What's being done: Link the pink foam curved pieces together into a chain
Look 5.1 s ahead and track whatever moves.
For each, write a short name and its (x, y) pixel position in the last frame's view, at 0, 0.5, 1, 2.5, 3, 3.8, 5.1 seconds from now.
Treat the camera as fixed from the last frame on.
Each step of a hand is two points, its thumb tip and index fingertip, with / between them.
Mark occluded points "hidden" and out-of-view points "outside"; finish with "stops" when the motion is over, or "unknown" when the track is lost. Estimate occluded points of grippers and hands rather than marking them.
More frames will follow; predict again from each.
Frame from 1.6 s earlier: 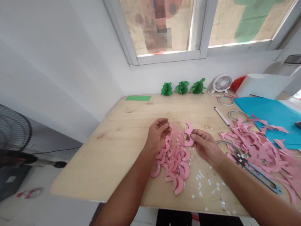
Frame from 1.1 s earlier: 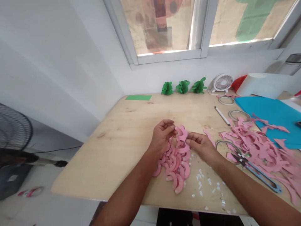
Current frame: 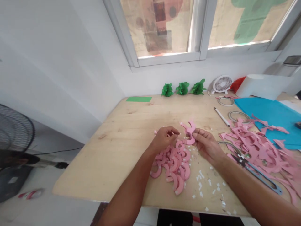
linked pink foam curved pieces: (190, 132) (186, 135) (186, 135) (184, 138) stops
right hand: (193, 135)/(191, 135) (189, 138)/(186, 138) (189, 137)/(188, 138) (186, 141)/(185, 144) (186, 142)/(185, 144) (186, 141)/(185, 141) (186, 141)/(184, 140)

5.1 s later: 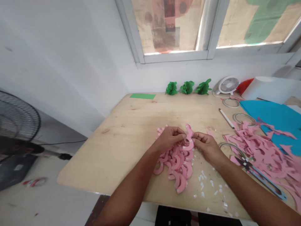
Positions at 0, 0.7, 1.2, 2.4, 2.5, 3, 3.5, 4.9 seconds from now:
left hand: (188, 137)/(186, 138) (187, 136)/(186, 138) (188, 135)/(186, 139) (190, 137)/(189, 138) (189, 137)/(189, 136) (191, 141)/(192, 136) (191, 140)/(191, 135) (191, 137)/(190, 138)
right hand: (190, 140)/(188, 140) (191, 140)/(187, 140) (190, 140)/(187, 139) (191, 138)/(195, 144) (192, 138)/(194, 142) (193, 138)/(194, 141) (193, 138)/(192, 141) (191, 139)/(194, 144)

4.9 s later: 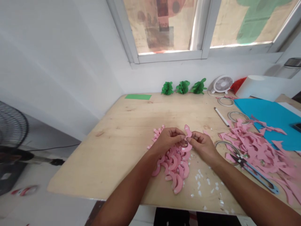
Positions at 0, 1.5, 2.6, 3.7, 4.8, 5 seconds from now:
linked pink foam curved pieces: (188, 139) (187, 139) (187, 140) (187, 140) (190, 156) (191, 156)
right hand: (187, 139)/(190, 144) (189, 136)/(187, 138) (190, 138)/(189, 142) (190, 138)/(189, 140) (190, 146)/(188, 145) (190, 146)/(188, 146)

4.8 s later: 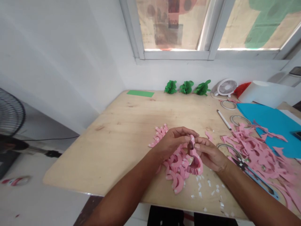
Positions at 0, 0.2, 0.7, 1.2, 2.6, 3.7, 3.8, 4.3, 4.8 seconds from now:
linked pink foam curved pieces: (194, 157) (195, 157) (193, 157) (190, 154) (189, 146) stops
left hand: (192, 139)/(196, 137) (192, 139)/(195, 138) (189, 139)/(192, 138) (187, 139)/(191, 138) (188, 136)/(191, 140) (186, 134)/(189, 133) (186, 134)/(189, 133) (187, 135)/(190, 134) (186, 136)/(188, 136)
right hand: (194, 146)/(192, 145) (195, 147)/(192, 146) (193, 147)/(191, 147) (189, 146)/(188, 147) (191, 143)/(191, 146) (192, 139)/(190, 141) stops

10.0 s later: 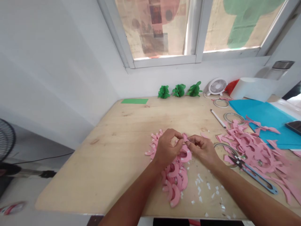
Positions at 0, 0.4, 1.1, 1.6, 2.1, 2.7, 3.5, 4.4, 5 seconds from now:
linked pink foam curved pieces: (185, 148) (185, 148) (183, 148) (185, 150) (185, 150) (186, 148) (188, 145) (185, 141) (186, 142)
left hand: (181, 140)/(182, 141) (180, 140)/(182, 140) (179, 145)/(179, 133) (181, 141)/(184, 132) (181, 140)/(183, 143) (180, 138)/(181, 135) (188, 145)/(187, 147) (182, 139)/(183, 140) (185, 140)/(183, 141)
right hand: (186, 143)/(188, 147) (186, 144)/(188, 149) (185, 149)/(183, 150) (186, 144)/(187, 149) (186, 145)/(190, 152) (187, 141)/(186, 145) (189, 140)/(188, 142) (186, 143)/(188, 144) (187, 143)/(188, 144)

